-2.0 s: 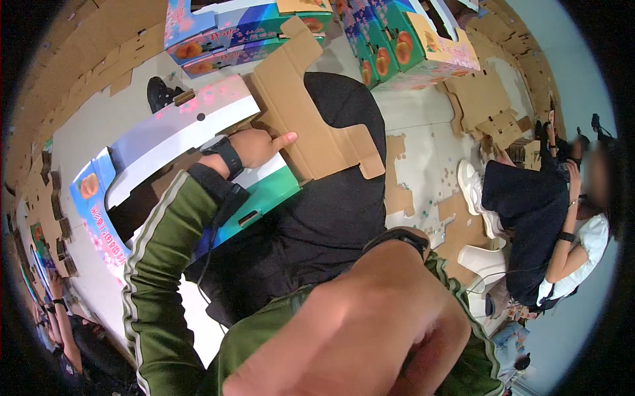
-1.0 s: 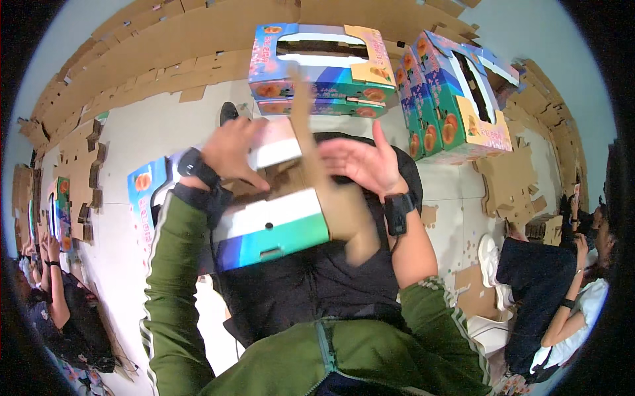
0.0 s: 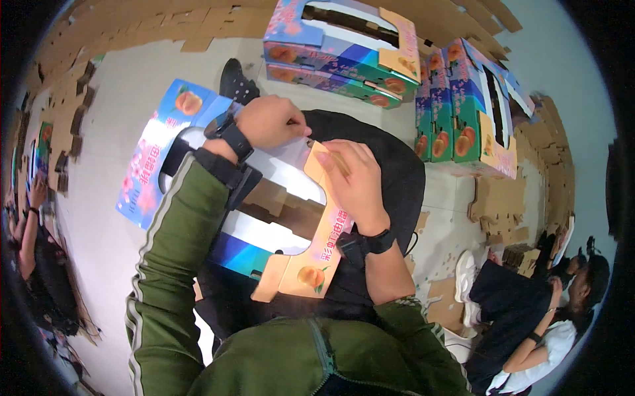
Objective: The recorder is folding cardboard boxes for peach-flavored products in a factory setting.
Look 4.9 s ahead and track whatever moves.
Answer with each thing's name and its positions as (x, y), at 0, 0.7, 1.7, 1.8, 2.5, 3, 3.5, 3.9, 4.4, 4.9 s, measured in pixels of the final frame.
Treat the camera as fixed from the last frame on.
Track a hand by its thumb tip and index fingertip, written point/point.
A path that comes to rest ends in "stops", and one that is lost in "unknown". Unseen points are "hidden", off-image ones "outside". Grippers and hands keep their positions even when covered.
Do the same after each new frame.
left hand: (304, 131)/(297, 130) (312, 124)/(300, 123) (315, 123)/(302, 121) (316, 125)/(303, 123) (317, 124)/(303, 121) (317, 121)/(301, 122) (317, 121)/(300, 122) (315, 121)/(298, 121) (328, 123)/(293, 127) (320, 147)/(312, 138)
right hand: (319, 161)/(327, 150) (276, 299)/(264, 250) (271, 276)/(263, 252) (276, 281)/(271, 262) (273, 275)/(258, 254) (273, 273)/(261, 240) (274, 277)/(250, 240) (262, 280)/(247, 234) (259, 277)/(249, 231) (310, 178)/(327, 141)

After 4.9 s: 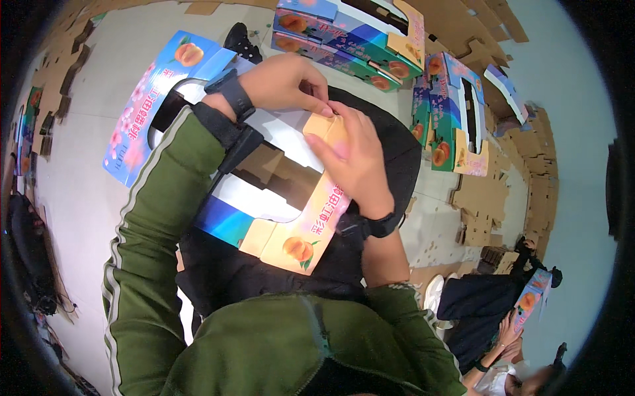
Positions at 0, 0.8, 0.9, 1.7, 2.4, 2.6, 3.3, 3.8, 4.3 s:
left hand: (325, 113)/(317, 104) (339, 94)/(315, 110) (340, 92)/(315, 109) (333, 104)/(309, 107) (306, 107)/(314, 107) (308, 105)/(315, 108) (320, 108)/(316, 106) (338, 117)/(327, 108) (339, 128)/(327, 115)
right hand: (312, 143)/(334, 108) (318, 149)/(344, 114) (319, 149)/(344, 113) (317, 150)/(335, 116) (317, 148)/(332, 116) (318, 147)/(333, 116) (317, 142)/(334, 115) (262, 250)/(263, 225) (268, 257)/(270, 249)

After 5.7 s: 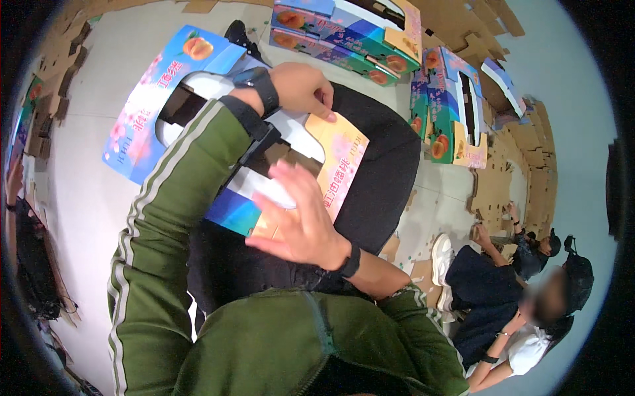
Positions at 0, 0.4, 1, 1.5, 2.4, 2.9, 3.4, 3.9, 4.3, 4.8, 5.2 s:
colorful peach cardboard box: (248, 139) (247, 143) (241, 135) (231, 144) outside outside (369, 5) (375, 0) outside stops
colorful peach cardboard box: (25, 119) (25, 119) (25, 119) (25, 119) (25, 119) (25, 119) (25, 119) (25, 119) (115, 128) (93, 104) (539, 243)
left hand: (331, 121)/(320, 107) (325, 120)/(317, 106) (235, 50)/(229, 30) (108, 150)/(122, 136) outside outside (283, 28)/(276, 6) (290, 30)/(278, 12) (128, 152)/(104, 130) (137, 155)/(100, 125) (244, 211)/(256, 156)
right hand: (251, 241)/(257, 192) (232, 249)/(207, 223) (374, 177)/(381, 154) (352, 172)/(365, 140) (501, 50)/(487, 38) (441, 45)/(425, 40) (453, 62)/(432, 48) (455, 71)/(442, 65) (435, 84)/(425, 83) (403, 75)/(397, 74) (378, 116)/(394, 82)

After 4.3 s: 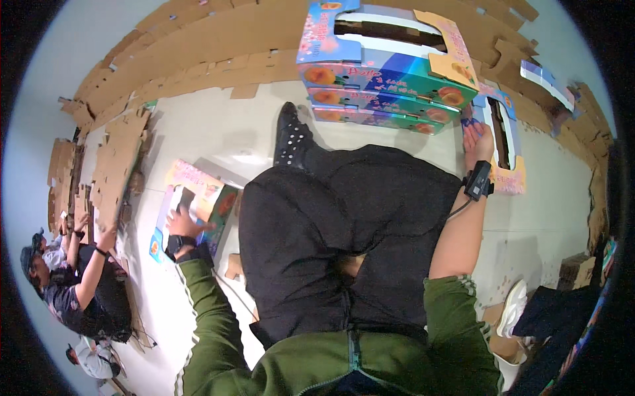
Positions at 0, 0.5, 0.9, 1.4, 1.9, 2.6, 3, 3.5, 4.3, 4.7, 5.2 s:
colorful peach cardboard box: (193, 213) (175, 203) (300, 249) (292, 225) (287, 210) (331, 196) (570, 125) (511, 129) stops
left hand: (209, 226)/(184, 207) (215, 235)/(179, 213) (307, 284)/(310, 243) (267, 291)/(254, 231) (177, 241)/(182, 229) (171, 236)/(190, 206) (258, 203)/(287, 213) (273, 208)/(289, 221) stops
right hand: (482, 118)/(473, 118) (446, 122)/(441, 122) (406, 201)/(416, 163) (351, 198)/(352, 166) (374, 214)/(375, 173) (465, 243)/(439, 220) (575, 244)/(568, 211) (522, 177)/(509, 171) (526, 176)/(512, 168) (526, 175)/(511, 167) (530, 174)/(515, 173)

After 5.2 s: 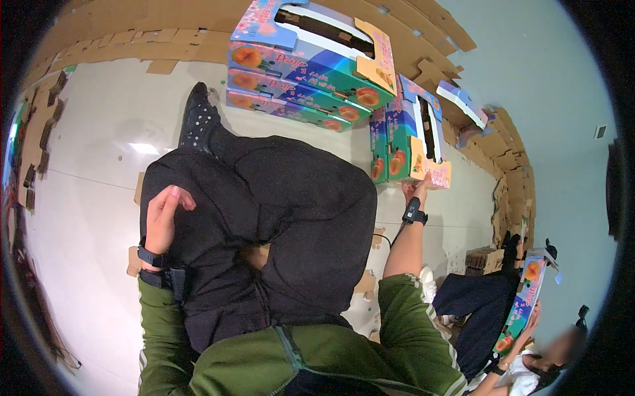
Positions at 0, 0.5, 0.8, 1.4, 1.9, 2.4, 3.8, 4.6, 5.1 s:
colorful peach cardboard box: (317, 48) (317, 48) (317, 48) (317, 48) (314, 39) (317, 35) (483, 120) (441, 123) (531, 289)
colorful peach cardboard box: (298, 94) (298, 94) (298, 94) (298, 94) (298, 94) (298, 94) (298, 94) (298, 94) (301, 61)
left hand: (175, 188)/(188, 205) (173, 187)/(185, 205) (171, 188)/(183, 206) (174, 187)/(185, 204) (182, 196)/(187, 209) (189, 197)/(193, 207) (182, 199)/(187, 210) (179, 196)/(184, 208) (176, 196)/(181, 207)
right hand: (430, 172)/(414, 172) (426, 172)/(417, 179) (431, 177)/(405, 182) (446, 174)/(452, 178) (315, 75)/(335, 38) (309, 83)/(337, 49) (459, 117)/(488, 131) (412, 118)/(439, 130) (343, 99)/(357, 65)

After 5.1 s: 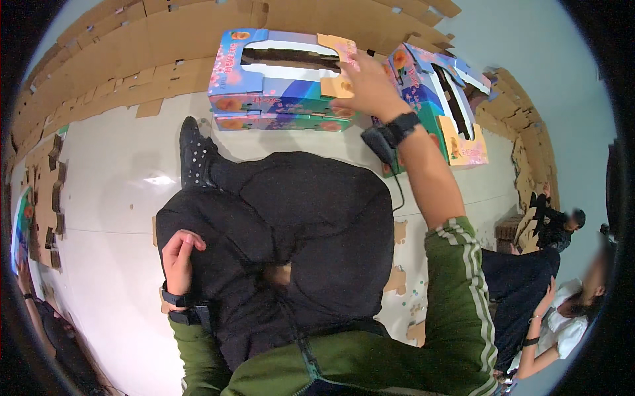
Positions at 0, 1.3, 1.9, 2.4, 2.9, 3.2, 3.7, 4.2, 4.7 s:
colorful peach cardboard box: (284, 71) (266, 164) (275, 145) (509, 72) (440, 103) (442, 108) (442, 109) (436, 108) (436, 108)
left hand: (190, 236)/(198, 244) (222, 249)/(235, 211) (221, 228)/(232, 193) (224, 190)/(217, 192) stops
right hand: (338, 99)/(344, 60) (305, 239)/(283, 225) (310, 216)/(283, 189) (479, 97)/(507, 75) (437, 122)/(455, 104) (437, 132)/(453, 112) (447, 113)/(454, 114) (492, 146)/(495, 144) (442, 170)/(415, 169)

